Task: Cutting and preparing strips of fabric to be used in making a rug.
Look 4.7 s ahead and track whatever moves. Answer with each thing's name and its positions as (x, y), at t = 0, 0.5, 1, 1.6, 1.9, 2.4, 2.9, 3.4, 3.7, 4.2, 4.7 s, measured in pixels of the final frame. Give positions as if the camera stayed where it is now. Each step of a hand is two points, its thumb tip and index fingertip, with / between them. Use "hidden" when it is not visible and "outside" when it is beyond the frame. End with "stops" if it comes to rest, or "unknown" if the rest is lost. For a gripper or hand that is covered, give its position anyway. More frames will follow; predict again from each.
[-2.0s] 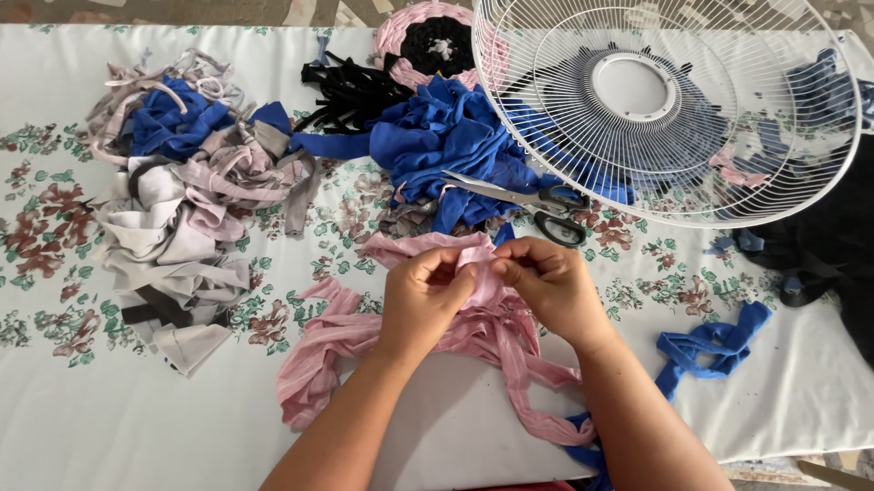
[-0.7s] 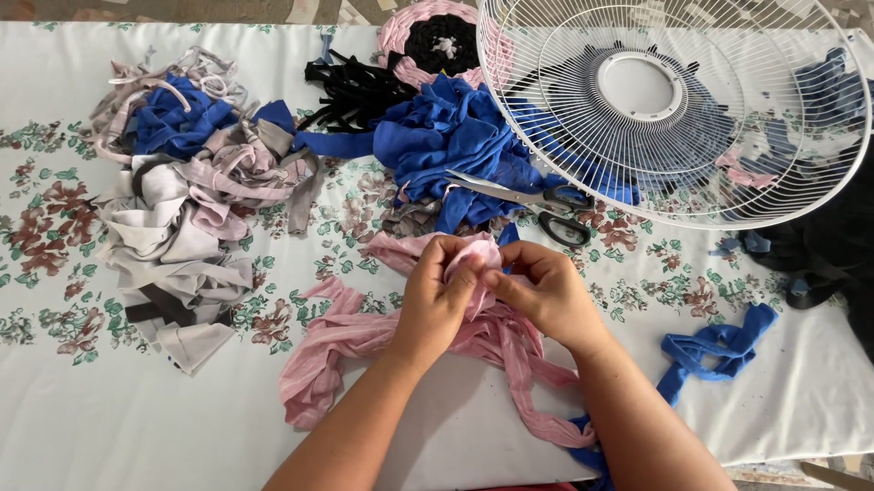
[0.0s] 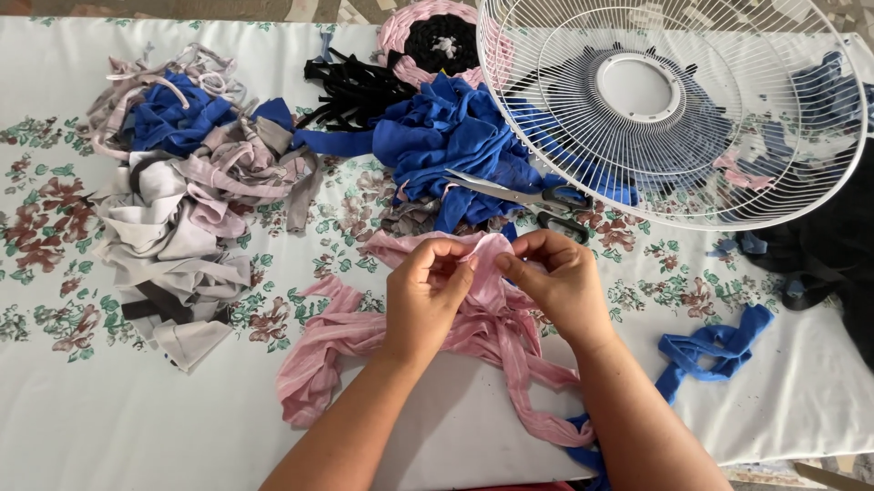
pink fabric strips: (486, 293) (495, 300) (494, 297) (492, 303) (491, 304) (474, 298) (457, 302) (436, 300) stops
black-handled scissors: (529, 199) (529, 199) (529, 199) (529, 199) (529, 199) (529, 199) (520, 227) (512, 217) (463, 260) (466, 257) (471, 257)
left hand: (477, 262)/(470, 256) (501, 274)/(489, 257) (483, 271)/(486, 259) (492, 273)/(491, 265) (489, 269)/(486, 254) (469, 255)/(472, 250) (431, 237)/(435, 234) (409, 226)/(394, 216) (416, 230)/(383, 228) (424, 238)/(389, 236) (434, 239)/(395, 238)
right hand: (496, 264)/(509, 259) (501, 262)/(494, 260) (496, 266)/(502, 264) (496, 267)/(501, 264) (496, 264)/(497, 264) (529, 243)/(521, 232) (545, 266)/(565, 223) (524, 279)/(540, 252) (481, 326)/(501, 267) (491, 317)/(510, 279) (503, 314)/(514, 280)

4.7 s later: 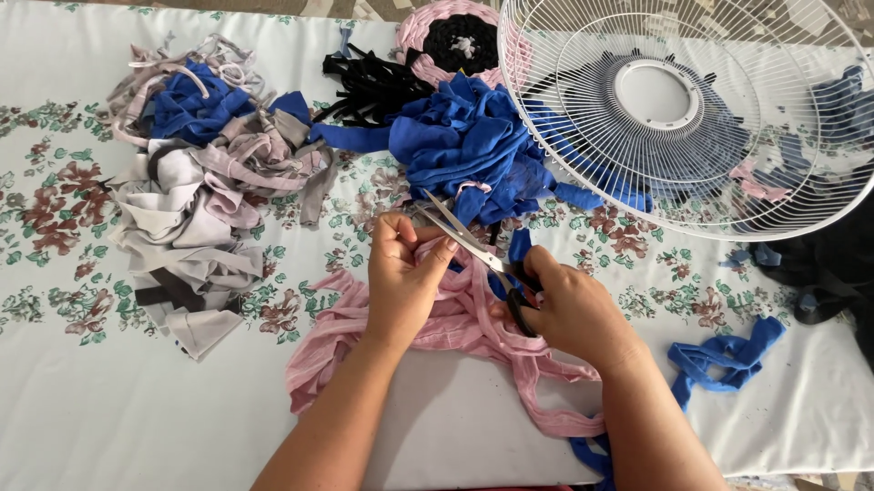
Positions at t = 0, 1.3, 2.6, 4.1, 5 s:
pink fabric strips: (459, 300) (494, 289) (486, 289) (459, 289) (485, 294)
black-handled scissors: (488, 258) (510, 202) stops
left hand: (453, 238)/(415, 236) (498, 267)/(479, 232) (487, 258)/(484, 234) (458, 233)/(450, 227) (490, 258)/(490, 252)
right hand: (518, 316)/(530, 283) (516, 258)/(520, 250) (507, 277)/(505, 287) (576, 243)/(571, 215) (505, 270)/(509, 256)

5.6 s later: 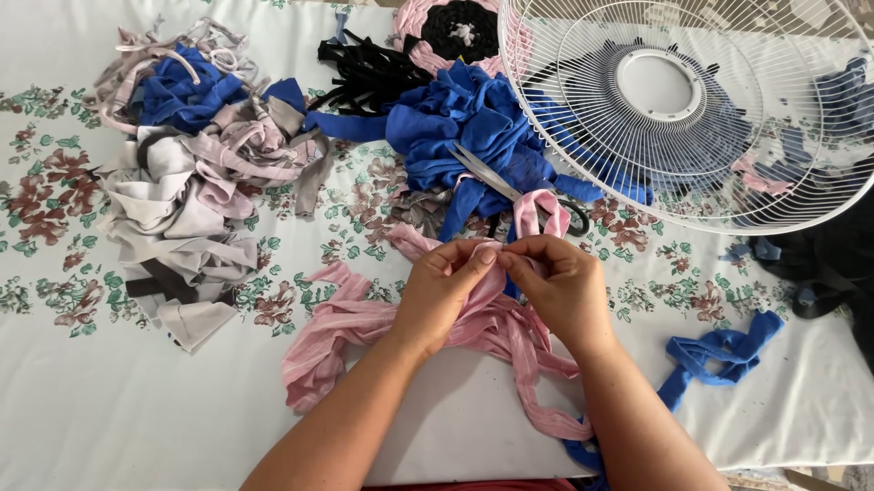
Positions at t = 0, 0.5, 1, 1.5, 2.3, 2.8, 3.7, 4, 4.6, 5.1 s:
pink fabric strips: (485, 293) (480, 290) (487, 294) (496, 305) (494, 302) (482, 273) (476, 287) (475, 289) (498, 285) (505, 294)
left hand: (492, 256)/(494, 252) (483, 249)/(485, 245) (499, 265)/(499, 260) (500, 265)/(503, 245) (495, 266)/(501, 260) (463, 256)/(469, 243) (419, 228)/(440, 223) (438, 235)/(460, 228) (499, 269)/(493, 248) (483, 263)/(499, 278)
right hand: (503, 261)/(508, 254) (507, 261)/(504, 249) (502, 270)/(507, 253) (508, 254)/(513, 255) (516, 255)/(511, 245) (667, 220)/(652, 219) (535, 233)/(529, 246) (501, 262)/(519, 254) (540, 232)/(504, 247) (585, 235)/(577, 220)

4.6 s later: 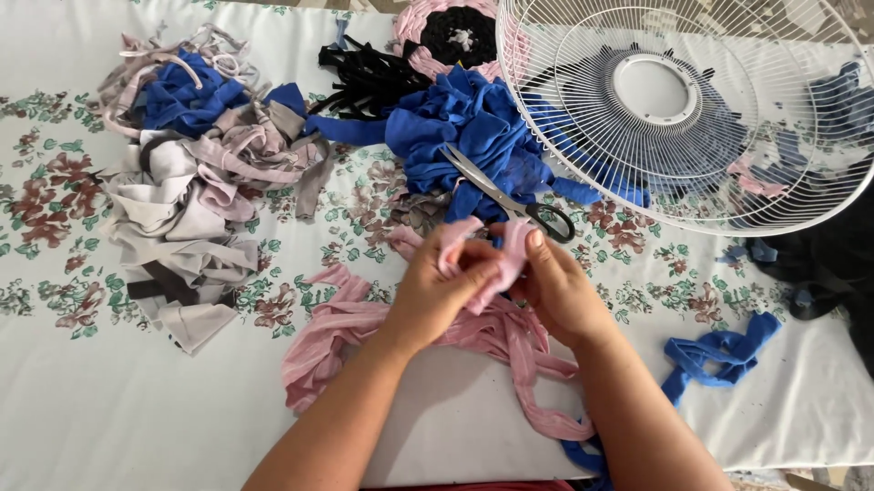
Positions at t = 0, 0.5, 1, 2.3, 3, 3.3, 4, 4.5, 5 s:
pink fabric strips: (494, 284) (501, 293) (499, 295) (493, 296) stops
left hand: (496, 268)/(489, 247) (479, 262)/(495, 277) (495, 261)/(505, 271) (464, 240)/(458, 234) (495, 262)/(496, 254) (475, 248)/(476, 244) (493, 268)/(497, 265) (487, 267)/(491, 260) (493, 264)/(500, 261)
right hand: (536, 231)/(500, 246) (580, 234)/(572, 219) (507, 275)/(511, 268) (559, 240)/(546, 226) (500, 266)/(509, 248) (519, 253)/(524, 249) (511, 264)/(512, 262) stops

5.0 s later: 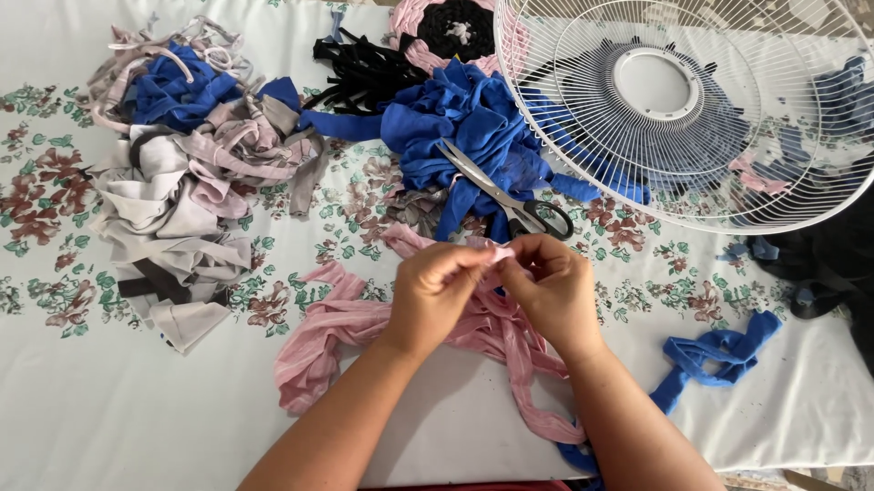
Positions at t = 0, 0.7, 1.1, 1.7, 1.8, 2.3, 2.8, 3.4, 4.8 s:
pink fabric strips: (486, 297) (479, 293) (489, 298) (460, 281) (455, 280) (460, 281) (474, 282) (483, 284) (515, 288)
left hand: (490, 262)/(498, 259) (466, 256)/(471, 246) (479, 274)/(485, 268) (443, 232)/(448, 226) (436, 229)/(441, 224) (453, 241)/(458, 234) (463, 243)/(465, 241) (469, 251)/(474, 249) (507, 296)/(515, 255)
right hand: (505, 262)/(507, 257) (506, 266)/(483, 261) (498, 275)/(498, 262) (606, 233)/(601, 218) (523, 270)/(512, 263) (533, 223)/(545, 201) (562, 220)/(548, 224) (496, 250)/(490, 222) (634, 214)/(605, 256)

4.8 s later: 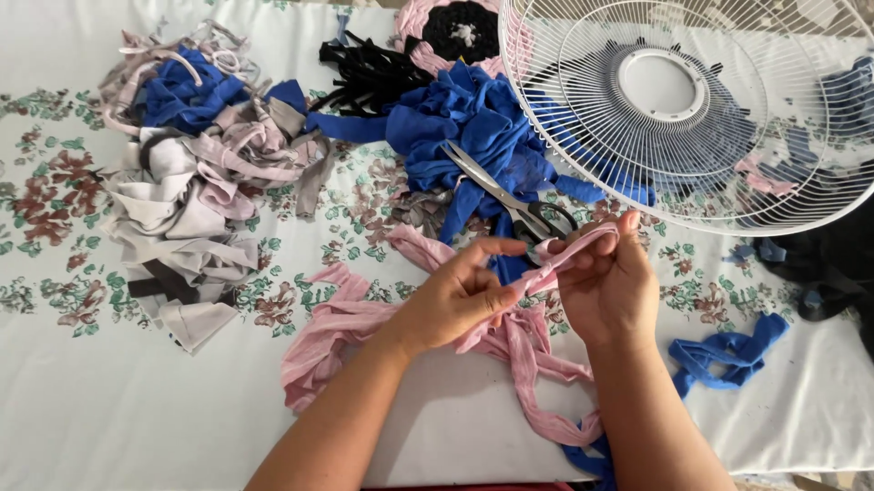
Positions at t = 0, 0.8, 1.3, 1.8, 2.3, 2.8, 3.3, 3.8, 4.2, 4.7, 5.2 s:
pink fabric strips: (522, 289) (500, 283) (496, 295) (457, 316) (536, 272) (455, 296) (425, 252) (299, 219) (632, 223) (585, 211) (591, 221)
left hand: (514, 298)/(522, 257) (419, 220)/(447, 231) (488, 288)/(478, 268) (367, 212)/(352, 170) (473, 289)/(454, 196) (421, 286)/(422, 272) (381, 192)/(371, 182) (203, 163)/(194, 153) (353, 189)/(335, 155) (481, 231)/(489, 228) (594, 319)/(567, 279)
right hand: (641, 217)/(612, 258) (628, 201)/(620, 240) (508, 320)/(480, 266) (661, 222)/(697, 197) (558, 256)/(546, 244) outside (587, 229)/(596, 191) (702, 165)/(700, 163) outside/(824, 109) outside (741, 89)/(732, 47)

